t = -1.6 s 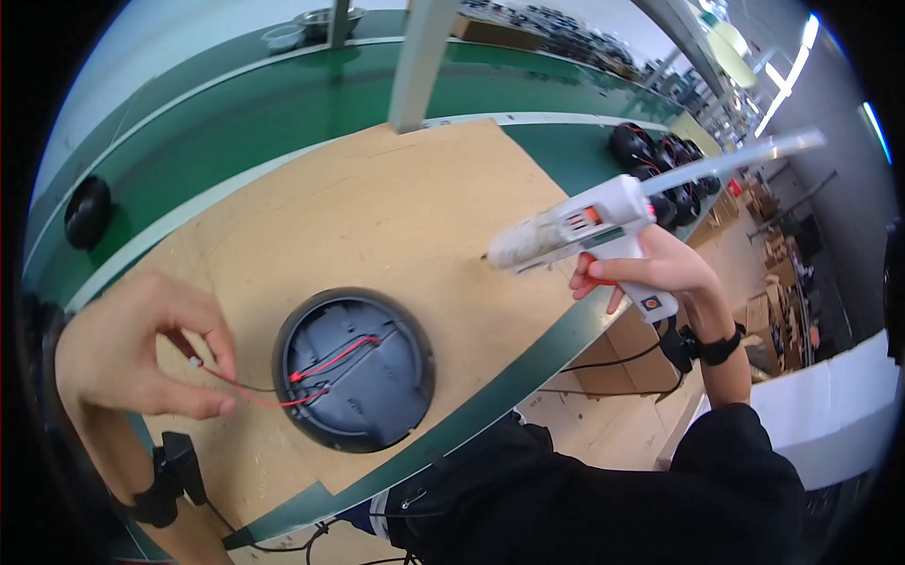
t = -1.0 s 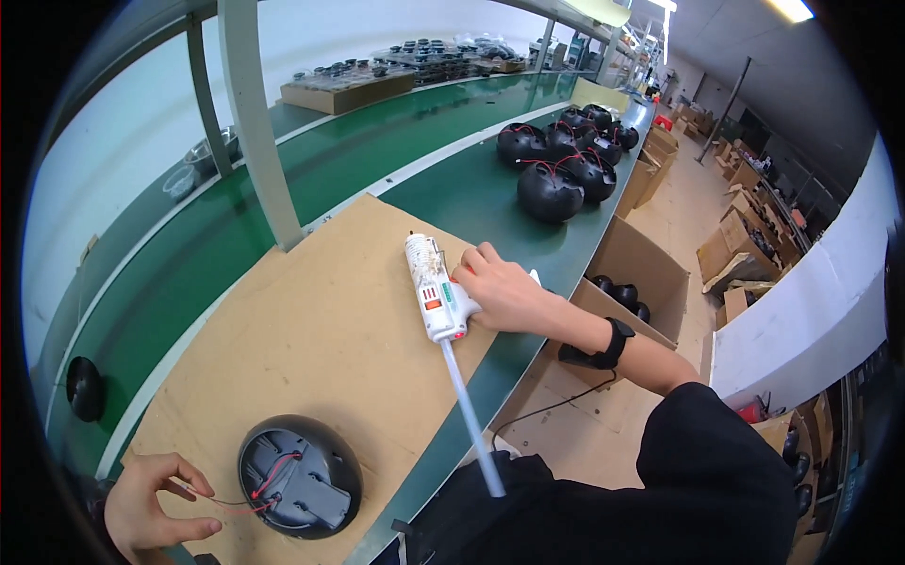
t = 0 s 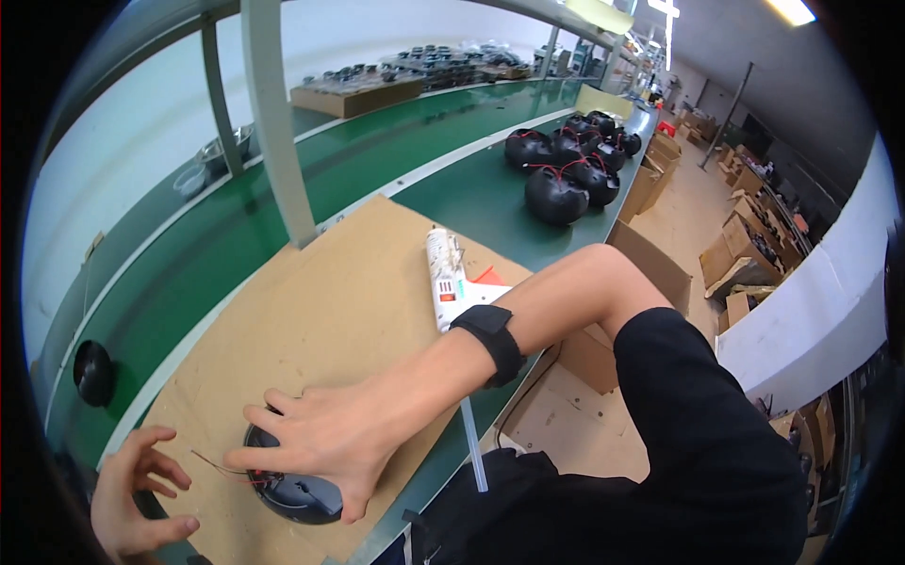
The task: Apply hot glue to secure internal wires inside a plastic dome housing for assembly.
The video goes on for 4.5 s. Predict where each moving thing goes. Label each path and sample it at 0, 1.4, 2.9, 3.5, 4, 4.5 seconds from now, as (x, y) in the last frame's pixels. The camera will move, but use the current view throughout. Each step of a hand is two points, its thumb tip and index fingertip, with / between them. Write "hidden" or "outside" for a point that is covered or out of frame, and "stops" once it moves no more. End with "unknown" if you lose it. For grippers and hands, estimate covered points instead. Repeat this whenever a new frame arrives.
white hot glue gun: (450, 285) (445, 291) (532, 234) (390, 338) (319, 445) (327, 434)
black plastic dome housing with wires: (300, 469) (500, 160) stops
black plastic dome housing with wires: hidden (110, 346) (305, 447) (291, 451) (298, 452) (288, 461)
left hand: (200, 534)/(161, 429) (121, 342)/(73, 347) (325, 467)/(304, 467) (232, 443)/(230, 435) (249, 396)/(242, 391) (234, 405)/(238, 401)
right hand: (357, 503)/(233, 453) (531, 322)/(509, 277) (536, 262)/(534, 253) (513, 330)/(494, 328) (485, 421)/(449, 368) (475, 422)/(448, 308)

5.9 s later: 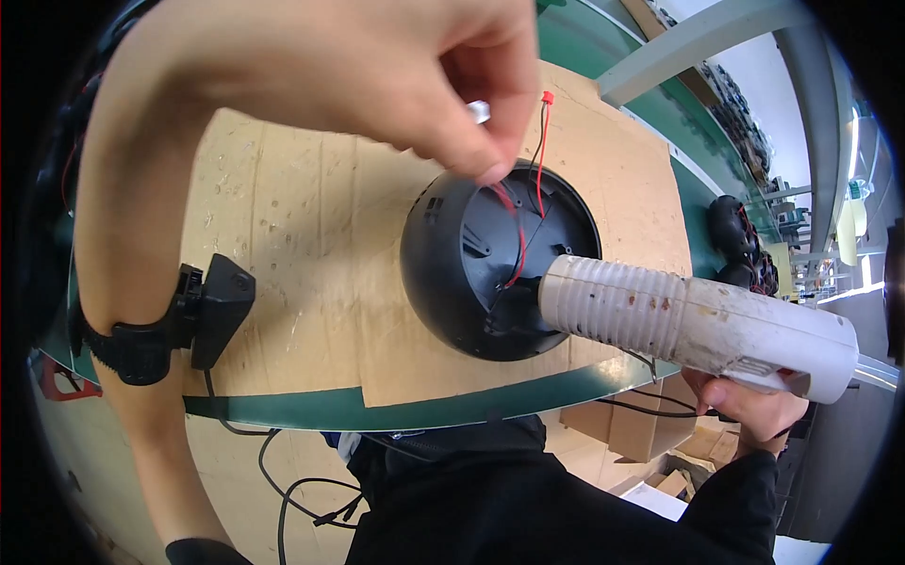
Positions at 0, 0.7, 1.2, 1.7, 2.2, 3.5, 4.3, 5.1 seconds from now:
white hot glue gun: (714, 328) (705, 332) (709, 334) (711, 294) (714, 281) (715, 276) (711, 285) (714, 272)
left hand: (517, 169)/(489, 166) (389, 298)/(412, 290) (526, 132)/(501, 120) (561, 155)/(547, 146) (592, 143)/(579, 142) (476, 243)/(512, 231) (574, 166)/(583, 156) (590, 139)/(588, 129)
right hand: (683, 397)/(739, 300) (686, 393)/(726, 312) (705, 386)/(715, 318) (694, 359)/(687, 291) (695, 346)/(702, 283) (694, 340)/(694, 282) (697, 351)/(691, 301) (697, 341)/(700, 277)

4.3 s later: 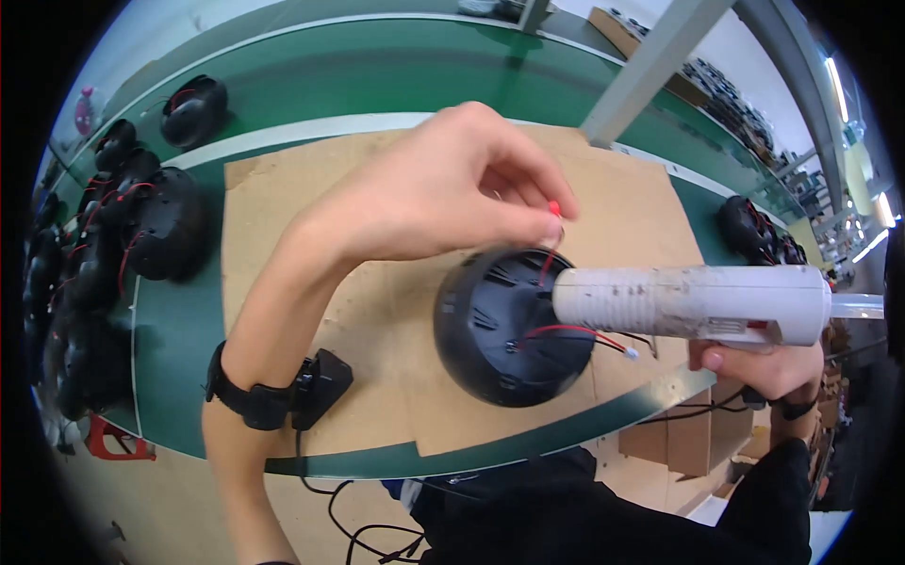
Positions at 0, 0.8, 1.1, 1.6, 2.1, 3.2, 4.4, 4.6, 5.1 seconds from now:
white hot glue gun: (707, 304) (708, 291) (714, 286) (720, 293) (725, 313) (720, 389) (720, 365) (721, 364) (731, 361)
black plastic dome housing with wires: (515, 325) (512, 322) (514, 321) (513, 321) (512, 321) (634, 225) (707, 213) stops
black plastic dome housing with wires: (194, 110) (194, 110) (194, 110) (194, 110) (194, 110) (194, 110) (264, 74) (268, 64) (508, 346)
left hand: (551, 240)/(561, 225) (565, 208)/(566, 194) (554, 208)/(554, 193) (540, 203)/(539, 190) (515, 202)/(509, 194) (634, 308)/(601, 122) (272, 90)/(209, 62) (271, 87)/(214, 51) (543, 418)/(571, 259)
right hand: (702, 367)/(690, 323) (701, 358)/(695, 298) (707, 355)/(699, 300) (714, 356)/(705, 283) (709, 367)/(693, 292) (705, 404)/(699, 388) (707, 384)/(698, 375) (706, 382)/(697, 372) (716, 384)/(705, 373)

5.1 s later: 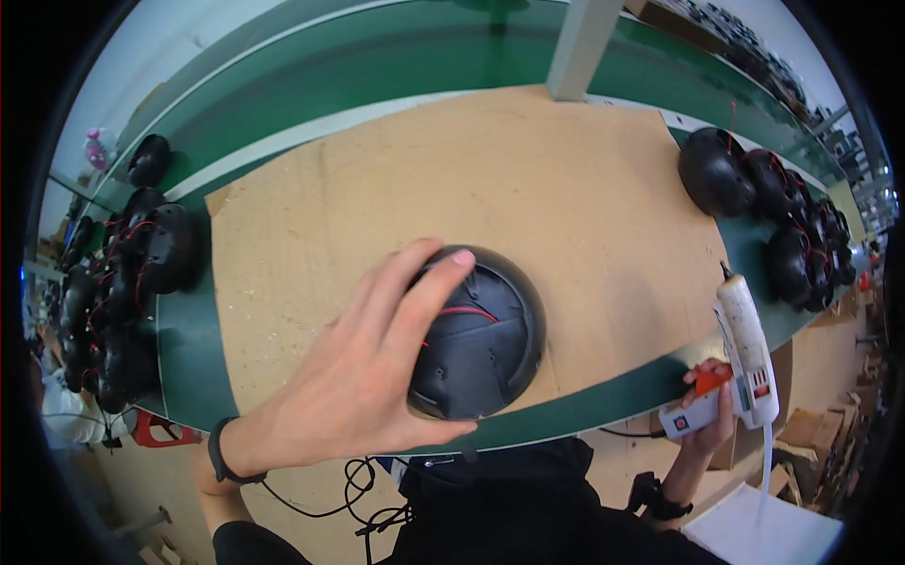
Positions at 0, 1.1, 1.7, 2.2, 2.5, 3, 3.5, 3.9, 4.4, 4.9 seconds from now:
white hot glue gun: (747, 356) (727, 373) (753, 327) (764, 324) (765, 322) (760, 327) (751, 320) (754, 323) (726, 340) (742, 331)
black plastic dome housing with wires: (464, 333) (451, 341) (418, 344) (431, 340) (430, 335) (419, 342) (438, 342) (436, 343) (409, 348) (421, 346)
left hand: (458, 416)/(460, 252) (501, 268)/(488, 253) (459, 251)/(450, 256) (475, 242)/(466, 251) (471, 248)/(456, 252) (444, 252)/(427, 260) (426, 315)/(450, 306) (430, 314)/(446, 307) (426, 316)/(448, 318) (430, 308)/(439, 308)
right hand: (726, 383)/(715, 367) (715, 442)/(741, 349) (737, 412)/(794, 287) (747, 414)/(808, 279) (748, 417)/(822, 276) (732, 437)/(818, 282) (735, 405)/(812, 269) (736, 414)/(822, 269) (702, 435)/(699, 341) (739, 429)/(748, 348)

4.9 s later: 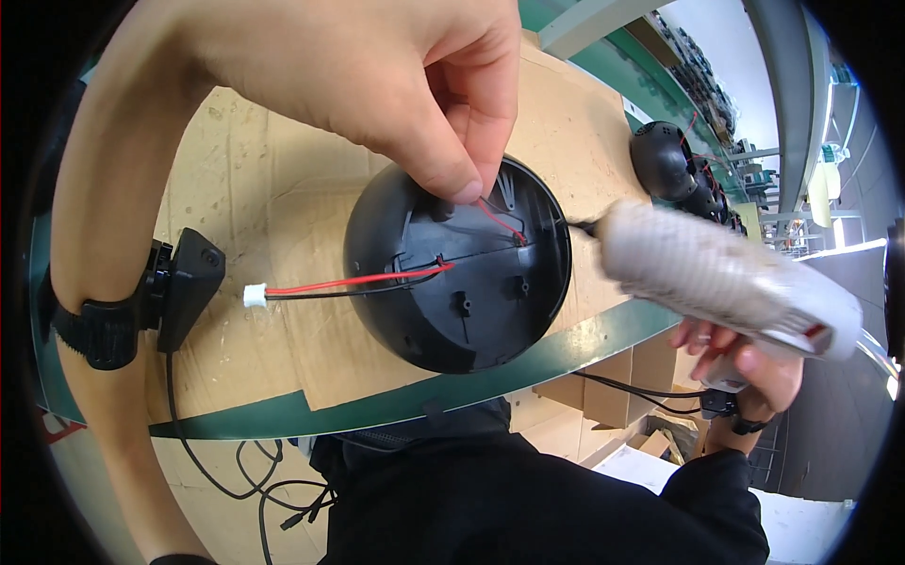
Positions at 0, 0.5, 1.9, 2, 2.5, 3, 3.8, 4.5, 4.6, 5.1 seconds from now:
white hot glue gun: (735, 282) (722, 284) (699, 283) (703, 285) (702, 290) (699, 293) (696, 290) (690, 304) (690, 301) (745, 296)
black plastic dome housing with wires: (458, 264) (453, 263) (433, 257) (438, 257) (436, 259) (431, 262) (425, 261) (431, 258) (439, 248) (435, 261)
left hand: (505, 203)/(480, 213) (468, 261)/(456, 241) (547, 115)/(534, 136) (545, 117)/(532, 133) (535, 120)/(517, 127) (526, 124)/(506, 134) (355, 234)/(381, 261) (353, 218)/(381, 241) (371, 192)/(397, 212) (384, 156)/(405, 167)
right hand: (747, 356)/(730, 298) (717, 356)/(695, 272) (710, 367)/(693, 336) (715, 365)/(700, 332) (702, 383)/(708, 310) (689, 386)/(711, 284) (668, 371)/(732, 260) (670, 377)/(737, 264) (676, 377)/(737, 267) (708, 380)/(702, 265)

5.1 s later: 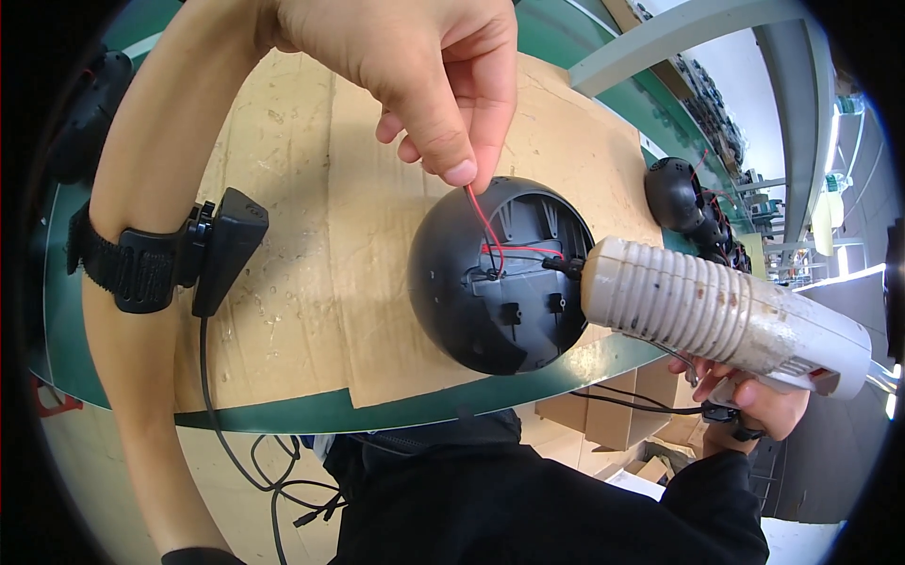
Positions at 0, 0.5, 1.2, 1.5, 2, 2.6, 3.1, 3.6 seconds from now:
white hot glue gun: (742, 318) (700, 317) (705, 320) (746, 307) (679, 261) (677, 334) (674, 389) (664, 392)
black plastic dome housing with wires: (502, 275) (496, 275) (494, 271) (509, 271) (552, 285) (528, 273) (689, 277) (695, 285)
left hand: (474, 186)/(481, 195) (462, 183)/(471, 192) (459, 183)/(472, 195) (432, 189)/(445, 183) (446, 384)/(607, 189) (464, 373)/(543, 157) (660, 305)/(719, 237) (691, 216)/(699, 186)
right hand: (710, 387)/(707, 292) (696, 391)/(725, 281) (686, 392)/(718, 296) (741, 382)/(707, 289) (666, 287)/(660, 273) (660, 351)/(652, 331) (659, 398)/(653, 380) (646, 408)/(639, 393)

